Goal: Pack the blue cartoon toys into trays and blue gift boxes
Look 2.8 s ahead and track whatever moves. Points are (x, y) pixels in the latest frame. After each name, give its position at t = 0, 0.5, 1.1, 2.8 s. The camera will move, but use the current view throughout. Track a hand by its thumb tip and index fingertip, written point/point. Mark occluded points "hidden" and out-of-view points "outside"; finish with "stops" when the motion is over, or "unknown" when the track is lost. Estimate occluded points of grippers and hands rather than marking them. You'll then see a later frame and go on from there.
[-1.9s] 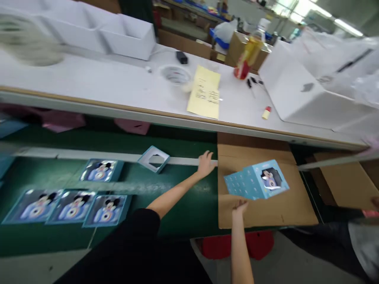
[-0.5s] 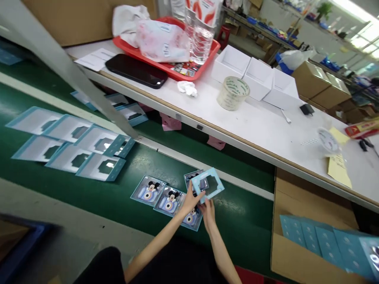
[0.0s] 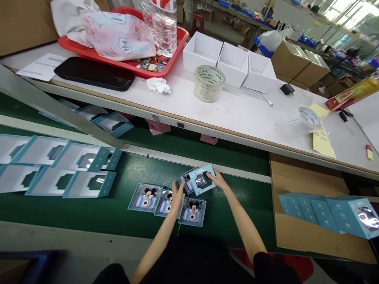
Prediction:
blue gift box lid with window: (203, 179) (222, 196) (268, 222) (288, 213)
tray with blue cartoon toy: (189, 181) (218, 198) (260, 220) (295, 218)
left hand: (185, 181)/(179, 178) (212, 191)/(208, 185) (247, 207)/(240, 204) (162, 215)/(162, 216)
right hand: (205, 173)/(205, 169) (223, 194)/(224, 192) (267, 230)/(264, 226) (203, 218)/(203, 214)

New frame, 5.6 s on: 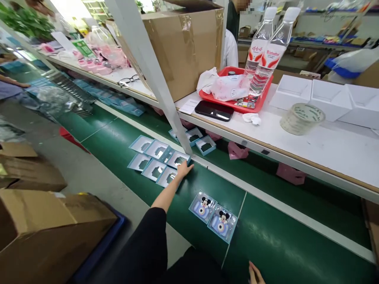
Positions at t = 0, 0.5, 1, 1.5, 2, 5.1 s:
tray with blue cartoon toy: (223, 223) (216, 213) (240, 229) (241, 234) (239, 236) hidden
tray with blue cartoon toy: (203, 207) (203, 207) (203, 207) (203, 207) (203, 207) (211, 215)
blue gift box lid with window: (179, 161) (238, 222) (272, 260) (270, 248) (267, 260) hidden
left hand: (192, 163)/(189, 164) (226, 206)/(227, 209) (243, 217)/(241, 215) (244, 224)/(242, 216) (243, 235)/(239, 224) (204, 193)/(208, 196)
right hand: (248, 263)/(245, 262) (247, 220)/(249, 216) (274, 270)/(265, 261) (276, 251)/(282, 247) (285, 244)/(278, 250) (222, 214)/(225, 211)

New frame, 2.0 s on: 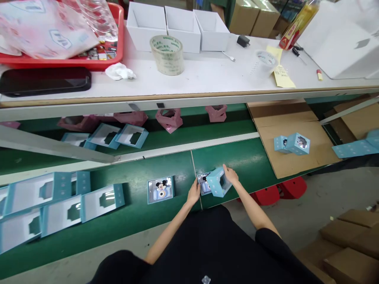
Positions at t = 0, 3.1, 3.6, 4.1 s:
tray with blue cartoon toy: (160, 189) (172, 192) (191, 191) (209, 190)
blue gift box lid with window: hidden (171, 190) (191, 190) (209, 189)
left hand: (201, 182)/(197, 178) (151, 184)/(159, 183) unknown
right hand: (223, 164)/(224, 170) (176, 185)/(180, 180) unknown

